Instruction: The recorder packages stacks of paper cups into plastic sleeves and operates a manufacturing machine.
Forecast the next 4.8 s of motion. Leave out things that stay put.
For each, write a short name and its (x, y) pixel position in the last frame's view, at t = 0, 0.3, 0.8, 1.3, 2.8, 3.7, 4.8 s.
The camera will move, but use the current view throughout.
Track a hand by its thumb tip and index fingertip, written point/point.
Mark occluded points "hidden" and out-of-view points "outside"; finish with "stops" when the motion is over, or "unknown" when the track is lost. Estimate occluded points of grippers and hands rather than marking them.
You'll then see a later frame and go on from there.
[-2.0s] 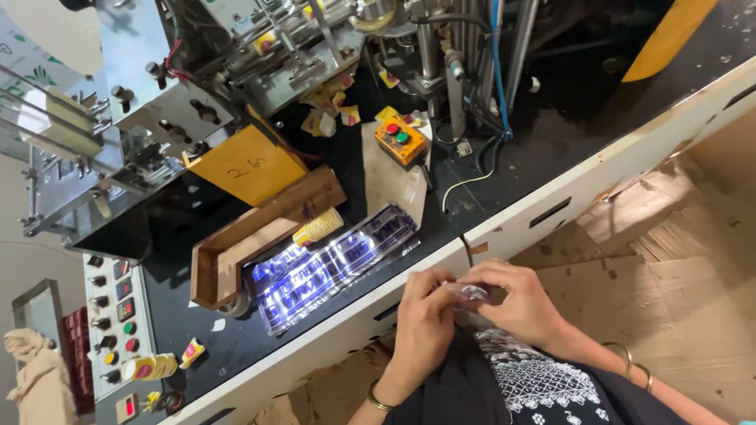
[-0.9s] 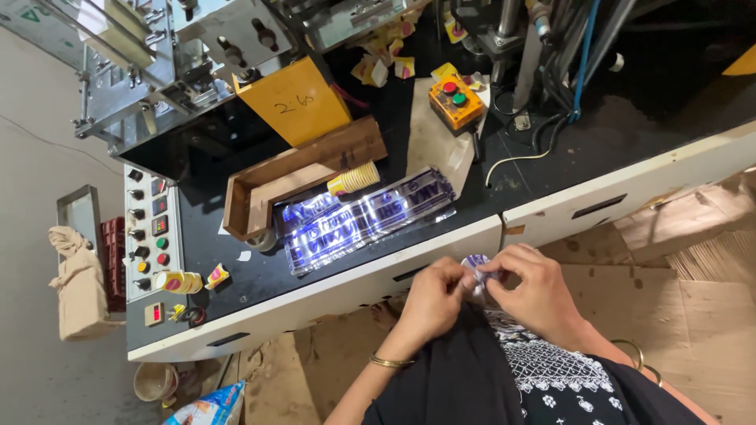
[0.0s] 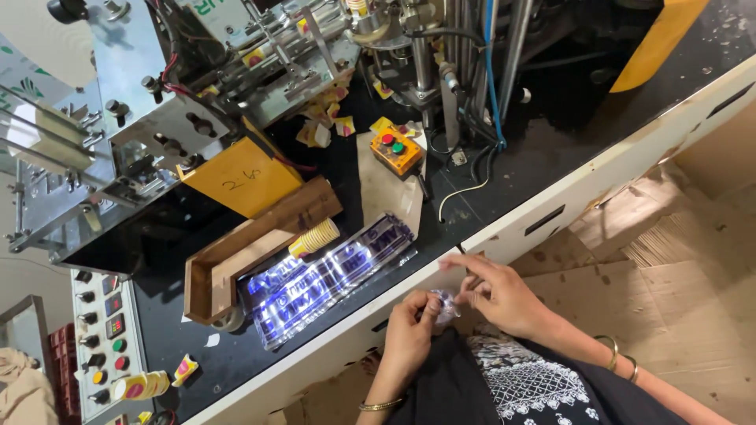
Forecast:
sleeved pack of paper cups: (442, 307) (453, 307) (382, 304) (287, 318) outside hidden hidden
short stack of yellow paper cups: (313, 238) (313, 238) (313, 238) (313, 238) (313, 238) (315, 254) (207, 261)
left hand: (438, 298)/(441, 307) (448, 312)/(453, 329) (383, 308)/(382, 306) (299, 356)/(286, 306) outside (337, 260)/(348, 244) outside
right hand: (468, 293)/(444, 267) (454, 294)/(447, 291) (386, 314)/(394, 310) (300, 327)/(307, 328) (295, 269)/(290, 265) (362, 328)/(376, 289) unknown

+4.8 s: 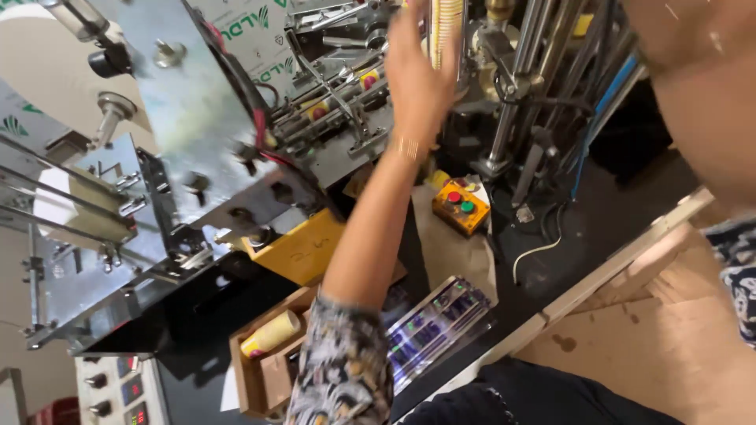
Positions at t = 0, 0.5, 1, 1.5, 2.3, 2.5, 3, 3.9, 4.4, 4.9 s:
long stack of yellow paper cups: (445, 29) (454, 31) (464, 32) (361, 284) (325, 296) (323, 302) (303, 315) stops
short stack of yellow paper cups: hidden hidden hidden hidden hidden hidden (400, 286) (384, 308) stops
clear plastic sleeve with blue print: hidden hidden hidden hidden hidden hidden hidden (339, 355) (338, 359) (327, 379)

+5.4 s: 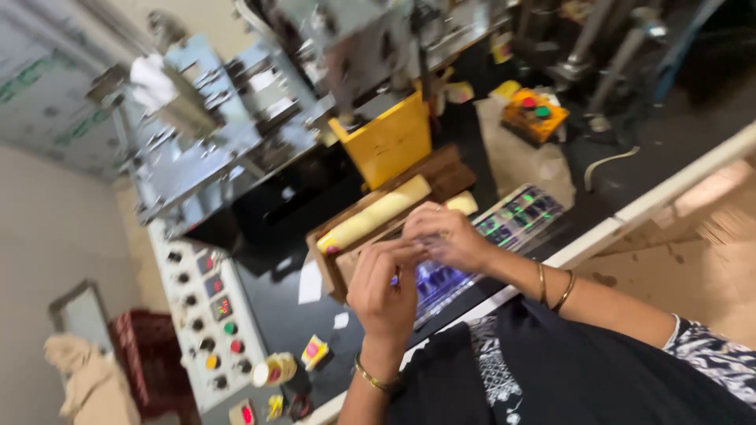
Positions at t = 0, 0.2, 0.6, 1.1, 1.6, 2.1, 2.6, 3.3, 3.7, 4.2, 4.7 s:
clear plastic sleeve with blue print: (428, 260) (403, 287) (334, 280) (432, 258) (541, 221) (687, 277) (697, 260) (746, 266) (719, 277) (699, 264) (604, 250)
left hand: (410, 249)/(412, 250) (345, 285)/(342, 292) (190, 348)/(162, 354) (298, 299)/(300, 302) (396, 235)/(409, 251) (668, 245)/(661, 231) (708, 262)/(714, 232) (744, 255)/outside (711, 257)/(713, 255) (721, 279)/(719, 248) (470, 277)/(462, 270)
right hand: (415, 256)/(405, 241) (415, 266)/(394, 258) (437, 235)/(433, 233) (581, 200)/(572, 200) (711, 226)/(709, 230) (725, 256)/(726, 263) (708, 260)/(729, 258) (744, 239)/(747, 228) (735, 247)/(738, 247) (674, 227)/(665, 226) (567, 189)/(557, 192)

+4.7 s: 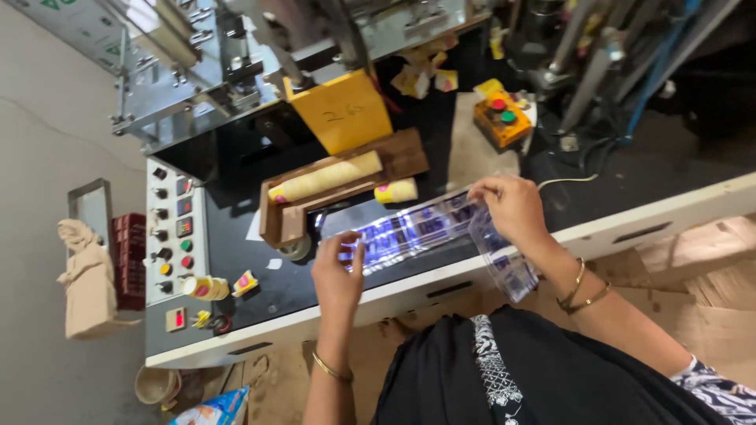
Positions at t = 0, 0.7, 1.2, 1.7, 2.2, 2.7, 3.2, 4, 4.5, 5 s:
long stack of yellow paper cups: (325, 177) (325, 177) (328, 172) (294, 227) (354, 242) (392, 253) (425, 235) (441, 265) (422, 272) (432, 260)
clear plastic sleeve with blue print: (501, 254) (401, 228) (403, 228) (382, 254) (411, 199) (411, 117) (420, 152) (448, 271) (426, 276) (437, 261)
left hand: (364, 244)/(359, 235) (285, 205)/(279, 179) (283, 198)/(286, 175) (284, 153)/(301, 135) (377, 141)/(394, 111) (403, 153)/(414, 123) (392, 214)/(388, 205) (425, 232)/(438, 216) (392, 247)/(402, 233) (422, 246)/(434, 258)
right hand: (480, 187)/(472, 188) (369, 171)/(370, 179) (387, 170)/(389, 175) (377, 211)/(361, 212) (402, 92)/(425, 101) (413, 128)/(428, 129) (456, 249)/(461, 257) (454, 259)/(474, 260) (458, 249)/(457, 243) (424, 306)/(410, 298)

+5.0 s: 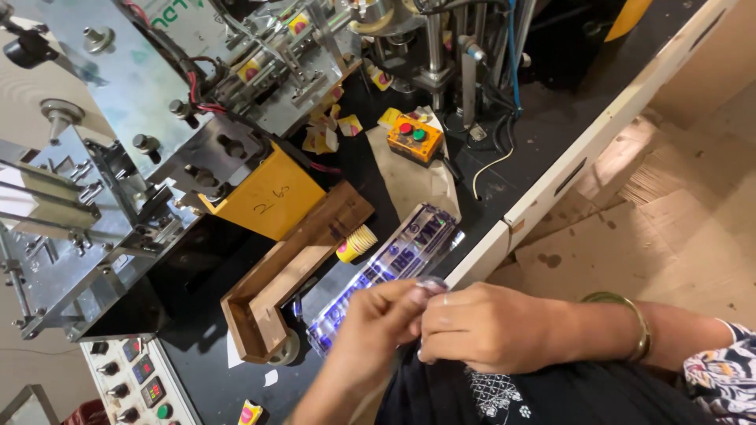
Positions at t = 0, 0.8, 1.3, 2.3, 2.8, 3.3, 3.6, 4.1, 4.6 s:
long stack of yellow paper cups: (428, 295) (465, 301) (480, 298) (473, 310) outside outside hidden hidden hidden
short stack of yellow paper cups: (356, 244) (356, 244) (356, 244) (356, 244) (356, 244) (356, 244) (356, 244) (361, 239) (259, 288)
clear plastic sleeve with blue print: (429, 289) (467, 294) (480, 296) (471, 308) outside outside hidden hidden hidden
left hand: (415, 291)/(432, 297) (489, 265)/(490, 253) (510, 273)/(507, 283) (499, 320)/(464, 283) outside outside (341, 361)/(334, 343) (364, 256)/(376, 230) (275, 288)/(276, 271)
right hand: (450, 351)/(434, 352) (500, 280)/(506, 270) (538, 276)/(538, 259) (511, 307)/(512, 308) unknown

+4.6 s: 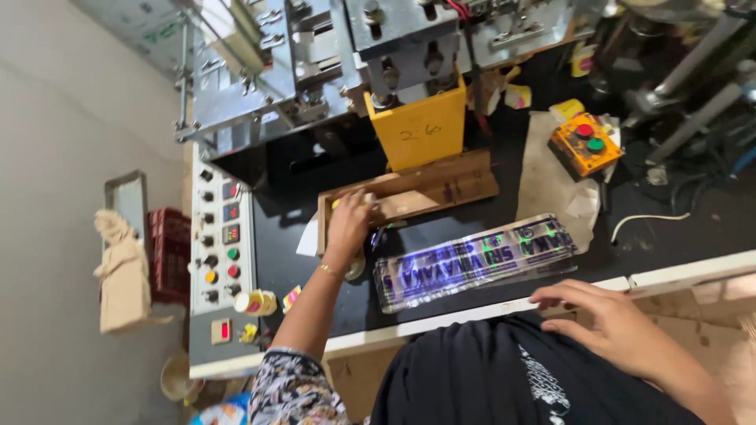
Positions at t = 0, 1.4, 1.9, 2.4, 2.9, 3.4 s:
short stack of yellow paper cups: (353, 204) (346, 205) (346, 205) (346, 205) (346, 205) (337, 210)
medium stack of yellow paper cups: hidden hidden hidden hidden (412, 190) (385, 198)
left hand: (365, 212)/(374, 198) outside unknown
right hand: (544, 323)/(537, 293) (621, 352)/(617, 311) (644, 338)/(640, 295) (628, 330)/(624, 297) (550, 323)/(544, 289) (494, 338)/(491, 303)

